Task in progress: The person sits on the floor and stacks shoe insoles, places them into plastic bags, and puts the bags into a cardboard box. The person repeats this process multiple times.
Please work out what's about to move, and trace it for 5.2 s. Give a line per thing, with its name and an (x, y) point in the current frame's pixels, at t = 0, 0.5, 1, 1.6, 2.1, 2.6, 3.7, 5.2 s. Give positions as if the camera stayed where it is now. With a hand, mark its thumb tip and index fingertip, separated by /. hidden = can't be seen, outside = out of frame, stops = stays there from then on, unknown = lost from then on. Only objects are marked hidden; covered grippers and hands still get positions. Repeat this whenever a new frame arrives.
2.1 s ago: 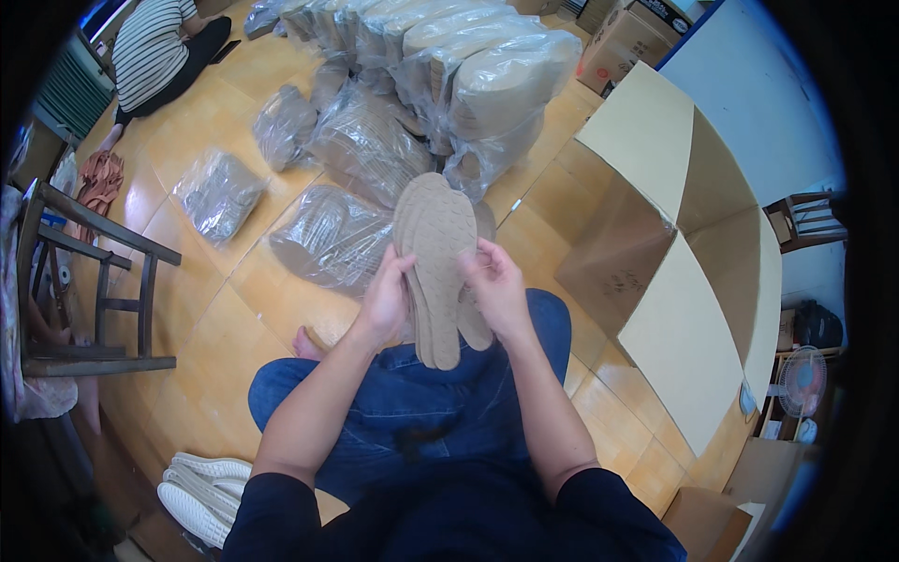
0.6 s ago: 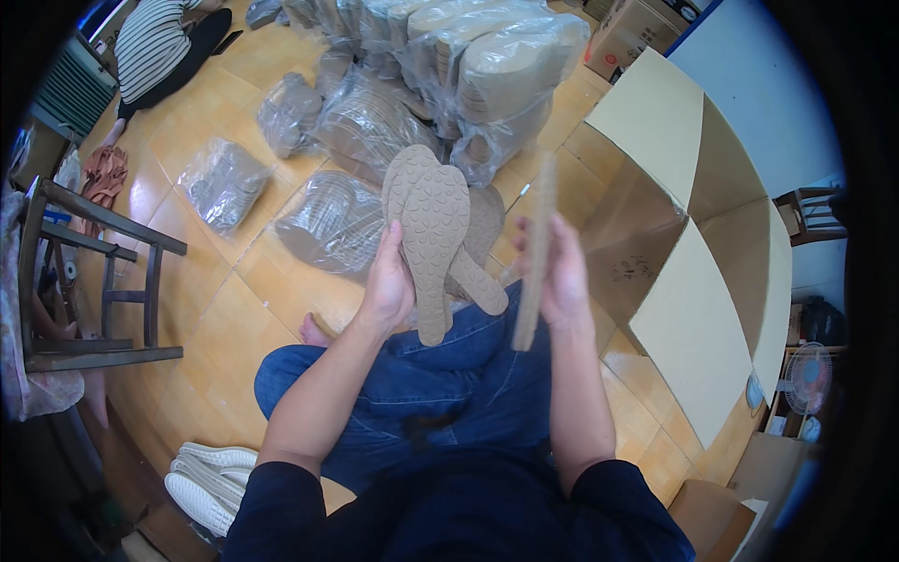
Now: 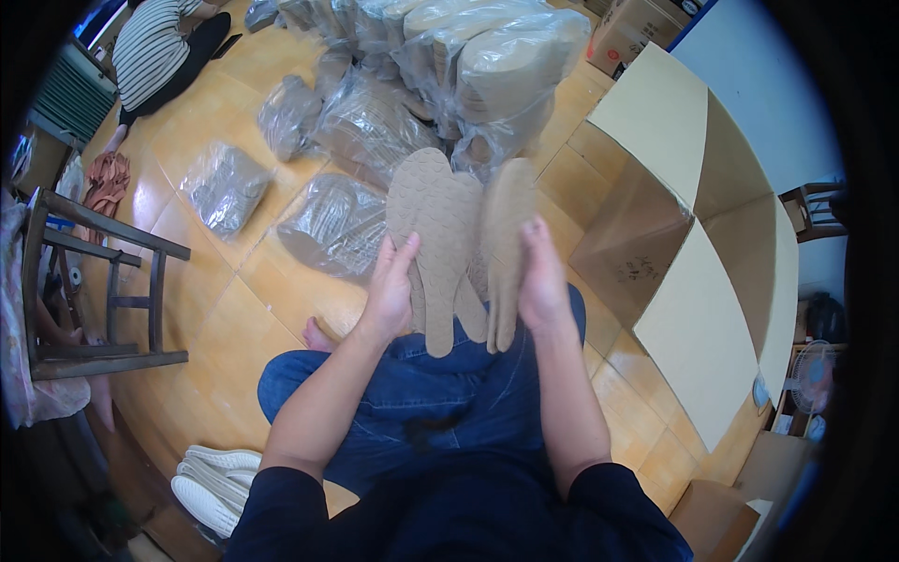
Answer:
stack of tan insoles: (471, 246) (471, 252) (461, 254) (434, 235) (429, 229) stops
single tan insole with flower pattern: (416, 204) (418, 219) (417, 218) (373, 201) (377, 202) (726, 153) (694, 204) (463, 247)
left hand: (411, 234)/(420, 214) (428, 240)/(431, 217) (420, 235)/(442, 232) (356, 221)/(330, 172) (360, 224)/(318, 169) (428, 251)/(421, 222) (450, 291)/(453, 264) (423, 259)/(432, 257)
right hand: (532, 224)/(516, 209) (500, 244)/(506, 217) (493, 232)/(488, 213) (442, 240)/(459, 220) (433, 242)/(446, 223) (703, 235)/(700, 198) (695, 290)/(684, 266) (494, 308)/(484, 294)

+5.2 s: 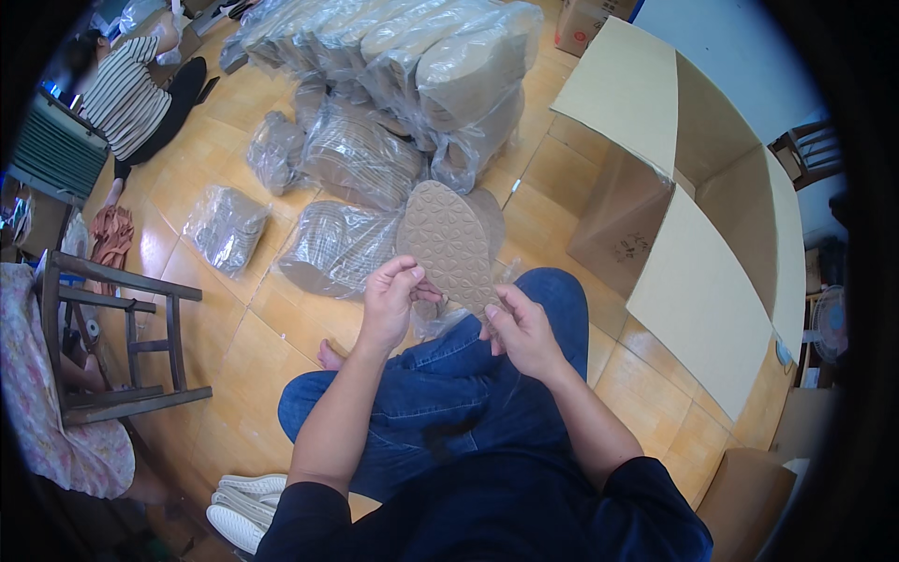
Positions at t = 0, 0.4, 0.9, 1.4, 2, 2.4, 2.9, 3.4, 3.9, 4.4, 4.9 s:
single tan insole with flower pattern: (451, 253) (457, 255) (445, 286) (468, 274) (496, 308) (490, 305) (478, 309) (512, 276) (518, 243) (515, 245) (439, 263)
left hand: (415, 270)/(423, 267) (423, 275)/(431, 258) (428, 286)/(415, 231) (437, 280)/(436, 239) (457, 302)/(466, 270) (450, 288)/(452, 271) (447, 292)/(449, 281) (454, 297)/(462, 287) (465, 324)/(478, 305) (472, 337)/(484, 317) (439, 289)/(444, 263)
right hand: (489, 307)/(478, 295) (491, 306)/(475, 297) (488, 322)/(455, 328) (475, 319)/(464, 313) (503, 310)/(488, 303) (483, 324)/(480, 320) (477, 328)/(477, 293) (521, 275)/(513, 271) (496, 300)/(514, 252) (511, 276)/(512, 259) (494, 307)/(487, 286)

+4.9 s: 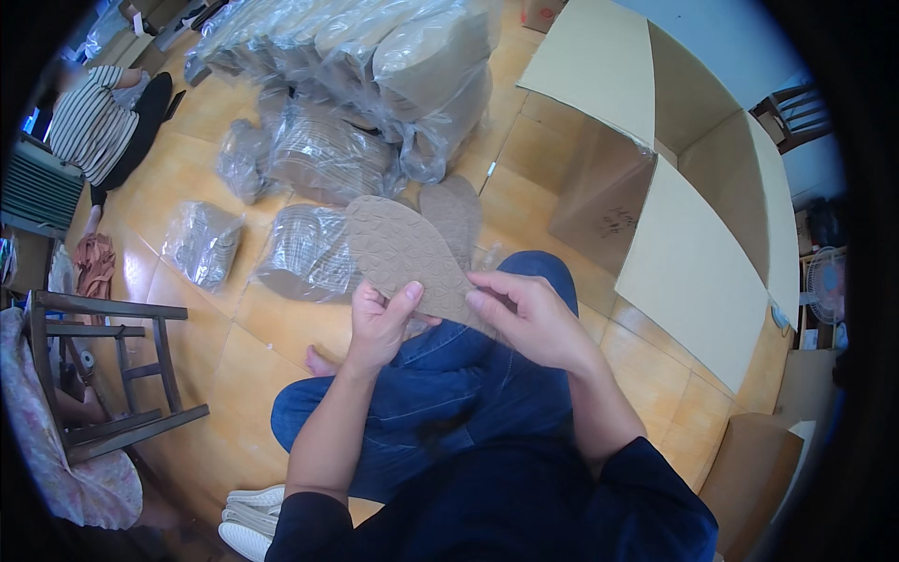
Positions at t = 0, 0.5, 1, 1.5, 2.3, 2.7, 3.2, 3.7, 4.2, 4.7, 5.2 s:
single tan insole with flower pattern: (412, 260) (400, 260) (583, 132) (707, 156) (731, 160) (728, 153) (717, 153) (471, 182) (446, 228) (439, 237) hidden
pile of tan insoles: (452, 214) (452, 214) (452, 214) (452, 214) (452, 214) (452, 214) (452, 214) (452, 214) (452, 214) (452, 214) (431, 226)
left hand: (414, 286)/(418, 258) (412, 293)/(412, 261) (420, 276)/(417, 254) (416, 272)/(409, 256) (416, 274)/(406, 258) (416, 277)/(406, 260) (419, 277)/(409, 260) (381, 253)/(377, 250) (400, 259)/(394, 260) (408, 248)/(407, 253) (419, 248)/(378, 237)
right hand: (473, 300)/(465, 279) (471, 298)/(465, 293) (588, 217)/(571, 203) (687, 227)/(689, 172) (709, 230)/(708, 183) (703, 220)/(701, 182) (691, 222)/(688, 187) (483, 221)/(477, 208) (450, 203)/(486, 191) (439, 212)/(451, 217) (420, 226)/(458, 205)

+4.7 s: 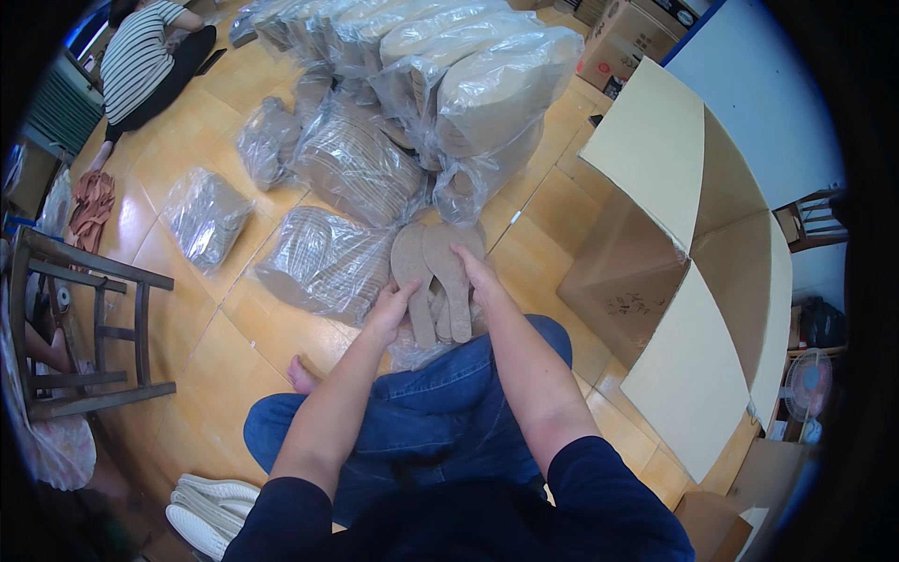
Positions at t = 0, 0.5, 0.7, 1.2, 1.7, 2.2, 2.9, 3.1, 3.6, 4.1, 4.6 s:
stack of tan insoles: (414, 274) (424, 273) (429, 269) (434, 274) (428, 270) (434, 285) (434, 283) (432, 280) (429, 282) (572, 359) (613, 479)
pile of tan insoles: (465, 260) (447, 268) hidden hidden hidden hidden hidden hidden hidden hidden hidden
left hand: (416, 279)/(411, 281) (428, 283)/(388, 260) (446, 304)/(389, 260) (432, 320)/(402, 255) (435, 309)/(396, 250) (441, 324)/(404, 265) (440, 321)/(407, 261) (440, 319)/(402, 261) (434, 320)/(400, 257) (511, 376)/(427, 319) (504, 519)/(474, 335)
right hand: (454, 247)/(462, 254) (434, 260)/(475, 247) (445, 251)/(469, 249) (452, 232)/(470, 232) (435, 233)/(449, 218) (446, 234)/(458, 228) (434, 237)/(451, 217) (438, 235)/(451, 223) (440, 230)/(440, 234) (656, 290)/(579, 239) (657, 536)/(704, 361)

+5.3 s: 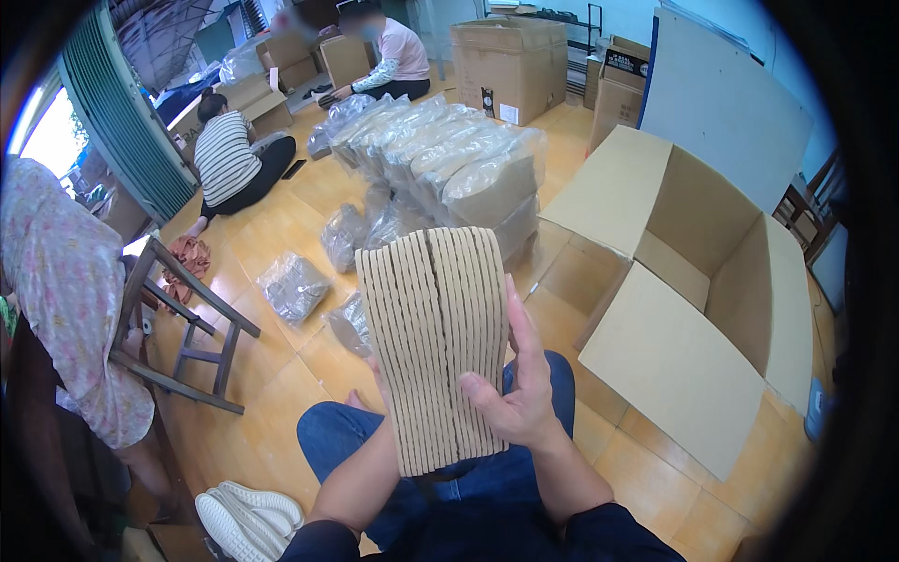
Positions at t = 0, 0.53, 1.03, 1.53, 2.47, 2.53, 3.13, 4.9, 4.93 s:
stack of tan insoles: (435, 344) (427, 342) (405, 338) (421, 343) (512, 321) (513, 321) (509, 300) (452, 373) (453, 373)
clear plastic bag: hidden hidden hidden hidden (439, 393) (437, 393) (446, 348) (399, 306) (401, 301)
left hand: (374, 350)/(424, 320) (370, 346)/(416, 318) (375, 323)/(420, 303) (364, 331)/(406, 304) (444, 384)/(431, 376) (443, 396)/(429, 391) (416, 331)/(417, 334) (395, 350)/(411, 311) (396, 347)/(413, 308)
right hand: (463, 378)/(507, 296) (535, 326)/(511, 301) (525, 325)/(512, 310) (497, 339)/(505, 307) (549, 315)/(486, 296) (550, 319)/(486, 299) (491, 350)/(517, 297) (472, 389)/(452, 376) (471, 390)/(452, 375)

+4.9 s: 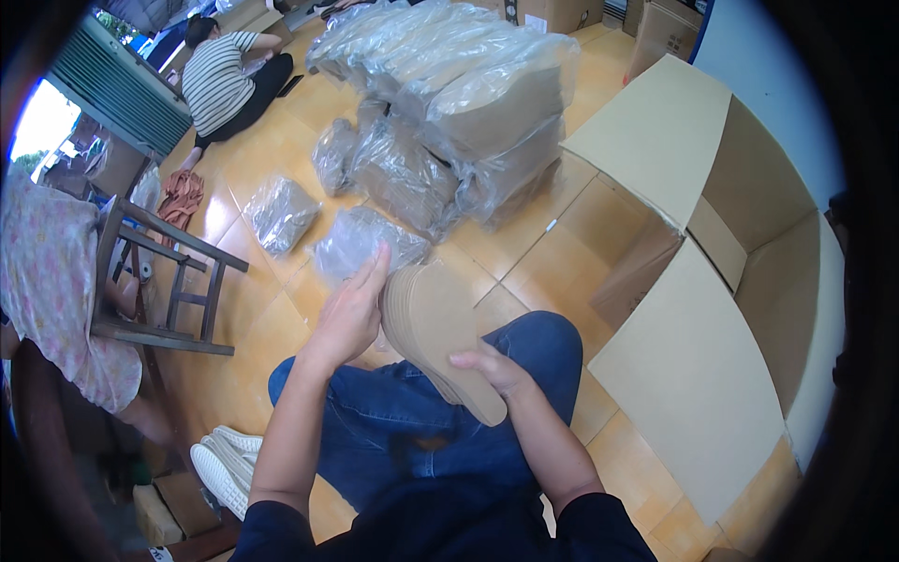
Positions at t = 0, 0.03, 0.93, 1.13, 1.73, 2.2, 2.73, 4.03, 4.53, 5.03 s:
stack of tan insoles: (435, 330) (437, 331) (487, 348) (463, 358) (466, 381) (469, 357) (467, 328) (391, 295) (380, 303) (354, 311)
clear plastic bag: (365, 253) (366, 247) (416, 229) (432, 248) (437, 267) (461, 276) (467, 265) (399, 313) (378, 306) (360, 318)
left hand: (368, 299)/(388, 253) (369, 297)/(390, 249) (409, 293)/(460, 246) (401, 305)/(454, 256) (405, 350)/(426, 338) (431, 369)/(426, 349) (472, 422)/(469, 408) (346, 314)/(397, 276) (334, 314)/(374, 278) (296, 315)/(336, 278)
right hand: (456, 355)/(437, 331) (454, 356)/(438, 329) (473, 403)/(480, 346) (450, 409)/(469, 340) (500, 361)/(457, 359) (503, 351)/(459, 342) (498, 340)/(461, 326) (383, 375)/(390, 325) (381, 394)/(412, 316) (683, 313)/(729, 258)

